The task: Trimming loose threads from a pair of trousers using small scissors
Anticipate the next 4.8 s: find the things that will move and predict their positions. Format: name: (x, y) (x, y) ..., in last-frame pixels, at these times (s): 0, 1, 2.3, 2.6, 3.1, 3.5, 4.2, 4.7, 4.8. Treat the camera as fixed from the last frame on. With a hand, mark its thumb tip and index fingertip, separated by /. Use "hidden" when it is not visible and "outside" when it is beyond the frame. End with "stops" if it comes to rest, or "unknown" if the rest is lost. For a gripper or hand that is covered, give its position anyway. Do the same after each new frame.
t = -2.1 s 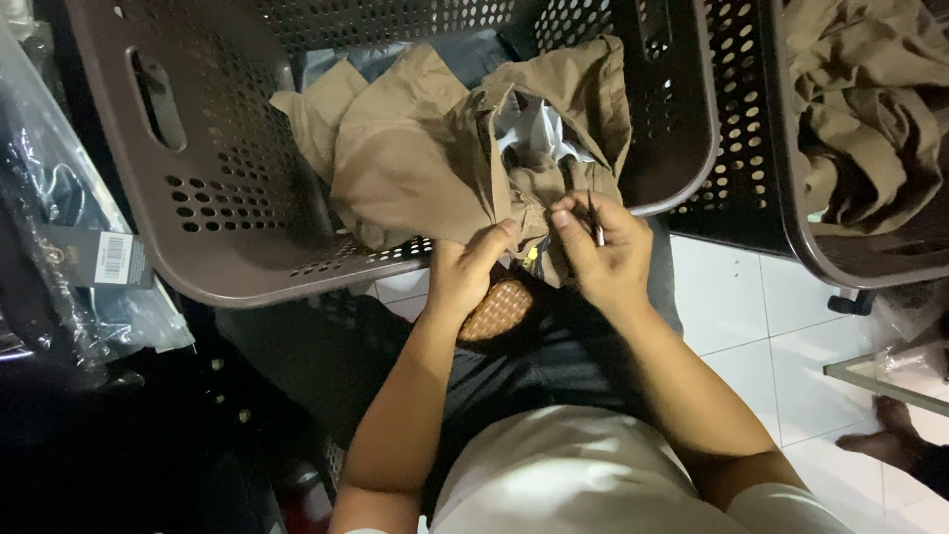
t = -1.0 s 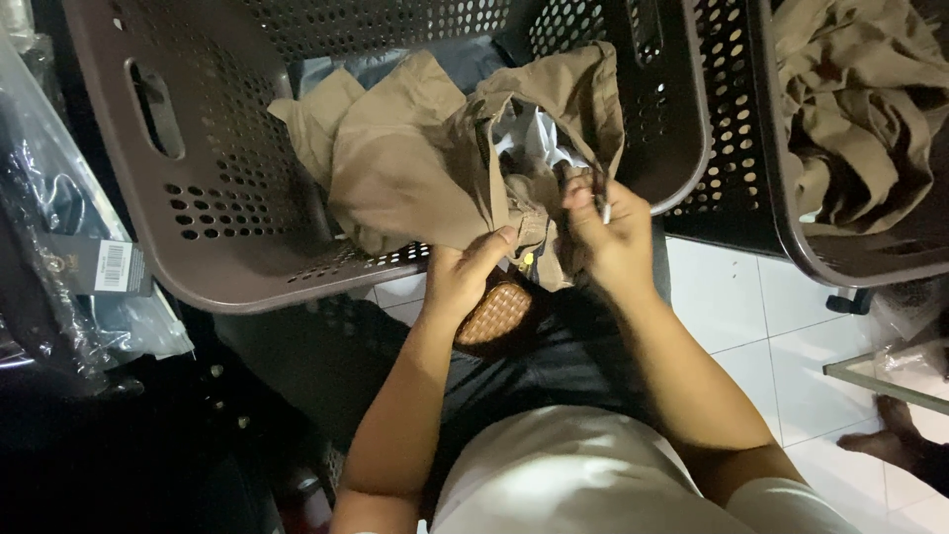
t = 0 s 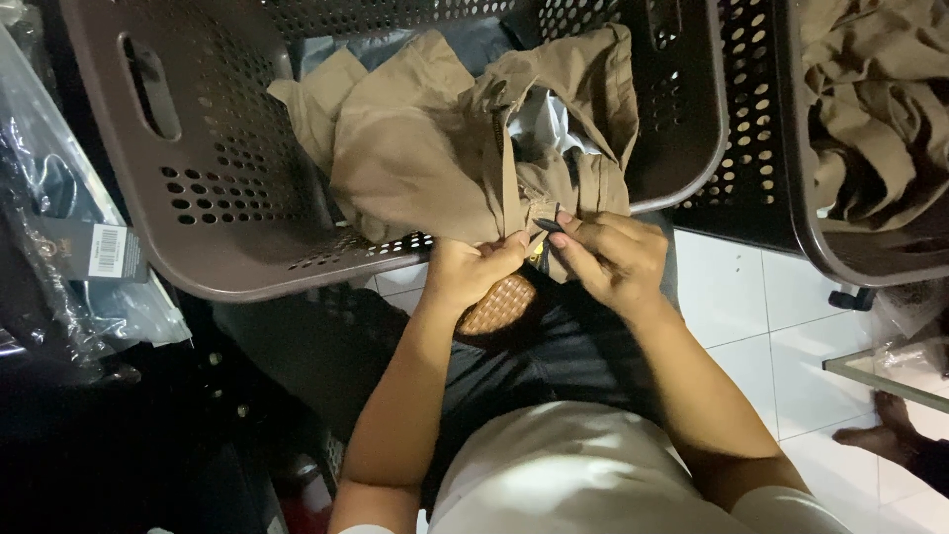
small black thread snips: (556, 230) (568, 218) (620, 234) (636, 227) (665, 249) (627, 239) (568, 256) (545, 248) (545, 248)
left hand: (510, 253)/(516, 225) (495, 247)/(510, 218) (485, 247)/(470, 185) (486, 259)/(488, 216) (504, 273)/(507, 244) (507, 266)/(508, 245) (526, 261)/(516, 220) (520, 262)/(511, 229) (515, 261)/(512, 230)
right hand: (558, 232)/(558, 222) (547, 222)/(545, 201) (541, 247)/(609, 256) (552, 236)/(618, 245) (607, 226)/(635, 259) (542, 245)/(604, 263) (556, 257)/(569, 230) (548, 250)/(547, 230) (551, 248)/(546, 231)

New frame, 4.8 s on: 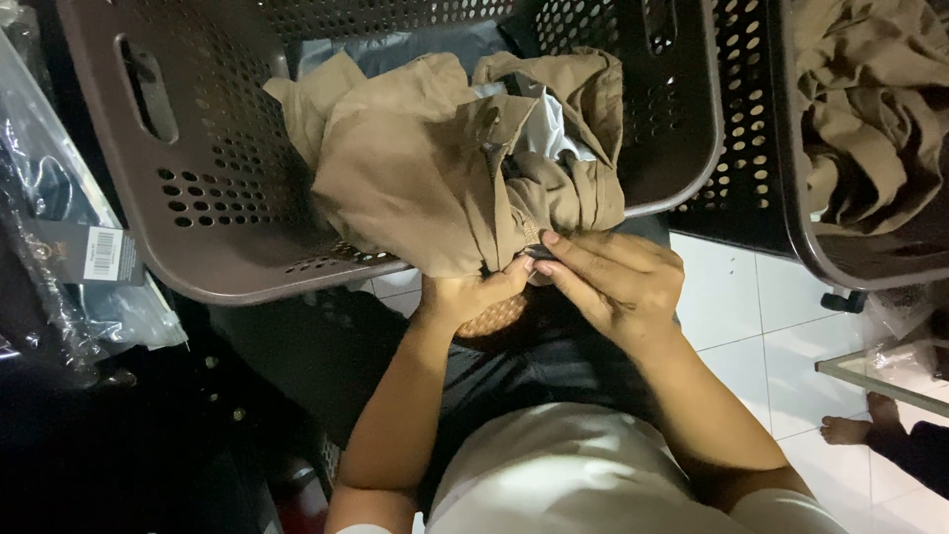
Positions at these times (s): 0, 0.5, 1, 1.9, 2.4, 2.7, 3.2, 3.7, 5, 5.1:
small black thread snips: (543, 254) (547, 252) (549, 255) (554, 257) (548, 254) (550, 251) (575, 275) (566, 276) (552, 247) (550, 247)
left hand: (513, 266)/(510, 235) (522, 267)/(521, 241) (503, 261)/(510, 233) (503, 259)/(516, 243) (506, 254)/(513, 232) (511, 251)/(518, 232) stops
right hand: (549, 254)/(544, 238) (552, 249)/(552, 241) (553, 256)/(553, 239) (561, 260)/(564, 244) (556, 255)/(557, 241) (549, 254)/(556, 234) (537, 286)/(570, 249) (548, 244)/(543, 247) (562, 251)/(562, 241) (559, 251)/(562, 240)

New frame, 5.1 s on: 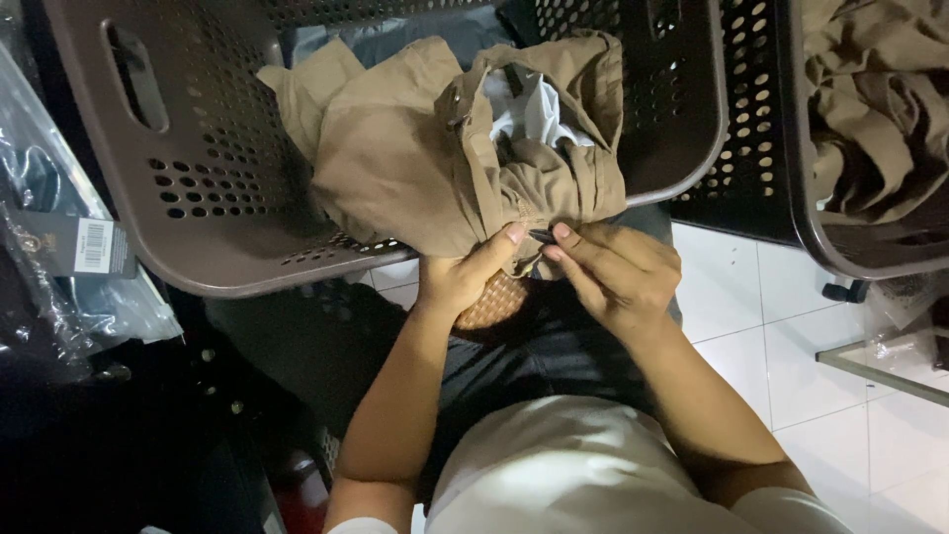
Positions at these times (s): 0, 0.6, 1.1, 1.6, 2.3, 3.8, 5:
small black thread snips: (547, 237) (584, 239) (605, 225) (609, 221) (599, 217) (558, 234) (597, 194)
left hand: (512, 237)/(519, 218) (515, 238)/(517, 214) (513, 236)/(515, 209) (511, 235)/(514, 210) (512, 231)/(519, 208) (511, 238)/(518, 211) (527, 258)/(526, 222)
right hand: (556, 242)/(560, 231) (521, 279)/(564, 199) (567, 194)/(566, 208) (564, 205)/(563, 214) (563, 207)/(560, 216) (556, 237)/(561, 228) (560, 196)/(560, 204)

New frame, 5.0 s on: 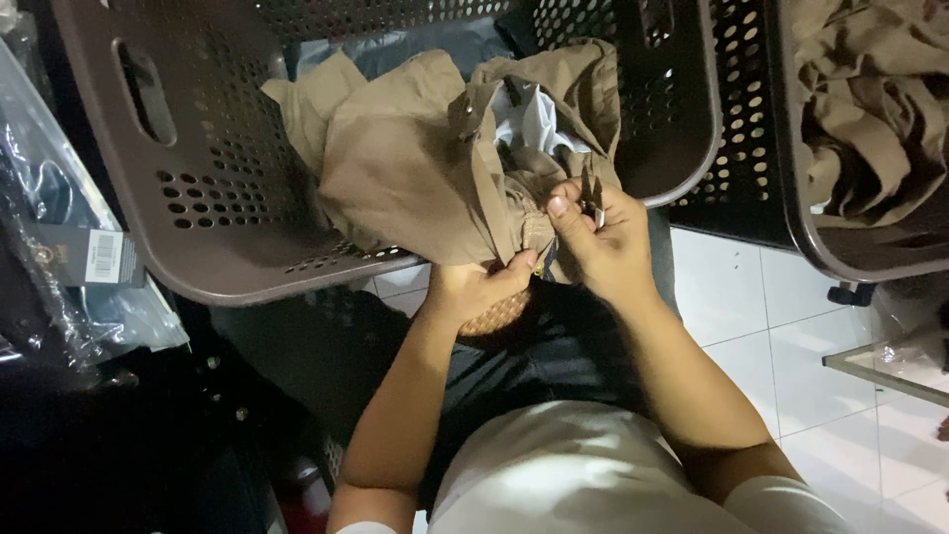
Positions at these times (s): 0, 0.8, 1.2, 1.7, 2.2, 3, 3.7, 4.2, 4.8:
small black thread snips: (592, 197) (615, 258) (576, 261) (565, 250) (568, 251) (546, 252) (560, 251) (555, 298) (597, 268)
left hand: (524, 261)/(523, 226) (534, 297)/(521, 263) (531, 277)/(516, 253) (528, 269)/(512, 255) (527, 282)/(518, 259) (519, 269)/(515, 245) (525, 268)/(517, 236) (517, 273)/(513, 240) (534, 265)/(521, 230)
right hand: (556, 199)/(556, 208) (584, 286)/(563, 214) (570, 270)/(567, 217) (562, 258)/(561, 232) (561, 255)/(559, 237) (555, 251)/(553, 246) (555, 252)/(560, 234) (548, 269)/(539, 245) (557, 244)/(560, 241)

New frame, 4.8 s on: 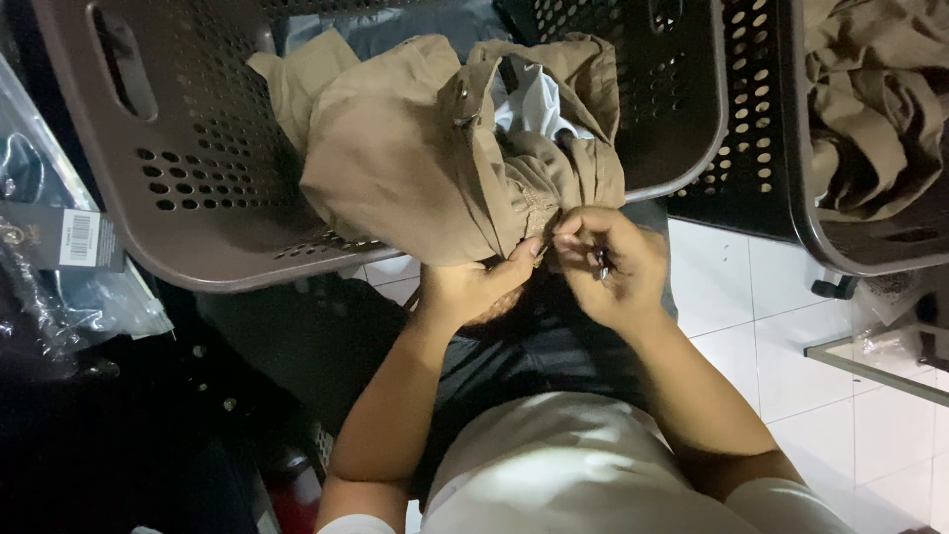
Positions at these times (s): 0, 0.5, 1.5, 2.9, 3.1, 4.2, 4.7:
small black thread snips: (599, 260) (536, 269) (610, 254) (590, 233) (641, 206) (601, 219) (548, 226)
left hand: (532, 256)/(520, 219) (522, 255)/(518, 237) (520, 251)/(513, 216) (516, 252)/(516, 221) stops
right hand: (558, 234)/(562, 231) (559, 227)/(550, 216) (582, 258)/(599, 213) (573, 232)/(587, 227) (691, 213)/(622, 172) (593, 223)/(576, 184) (554, 235)/(555, 220)

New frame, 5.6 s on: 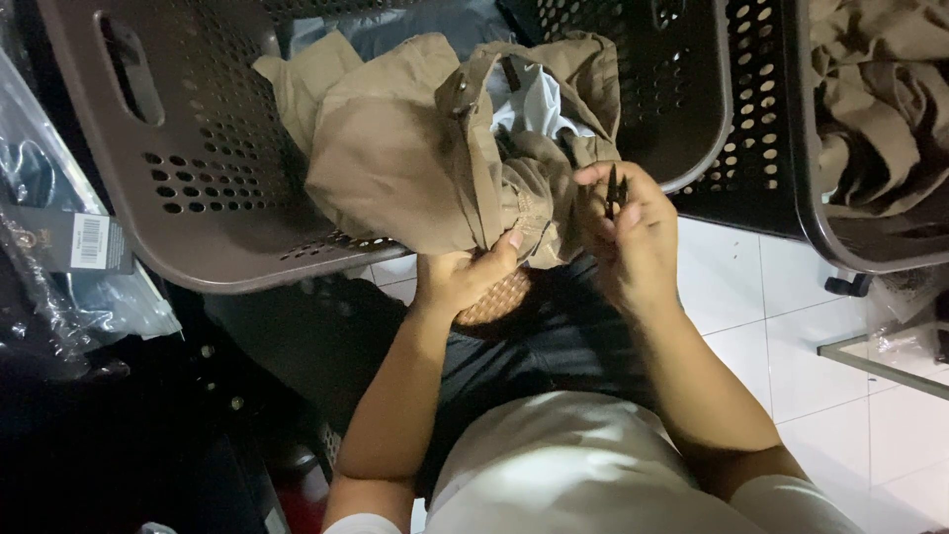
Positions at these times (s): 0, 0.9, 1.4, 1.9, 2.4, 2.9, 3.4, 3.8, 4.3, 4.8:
small black thread snips: (615, 194) (594, 181) (577, 205) (593, 247) (593, 237) (601, 251) (553, 282) (583, 245) (609, 216) (635, 225)
left hand: (507, 248)/(513, 228) (487, 252)/(491, 232) (487, 252)/(494, 245) (492, 259)/(504, 235) (498, 254)/(506, 237) (520, 255)/(527, 225) (479, 225)/(496, 205) (467, 237)/(478, 179) (477, 238)/(469, 168) (493, 223)/(460, 171)
right hand: (636, 204)/(582, 175) (569, 193)/(560, 219) (534, 203)/(532, 212) (526, 247)/(539, 232) (540, 234)/(548, 225) (546, 236)/(557, 235) (502, 270)/(521, 275) (526, 224)/(572, 243) (573, 191)/(598, 231) (555, 222)/(615, 252)

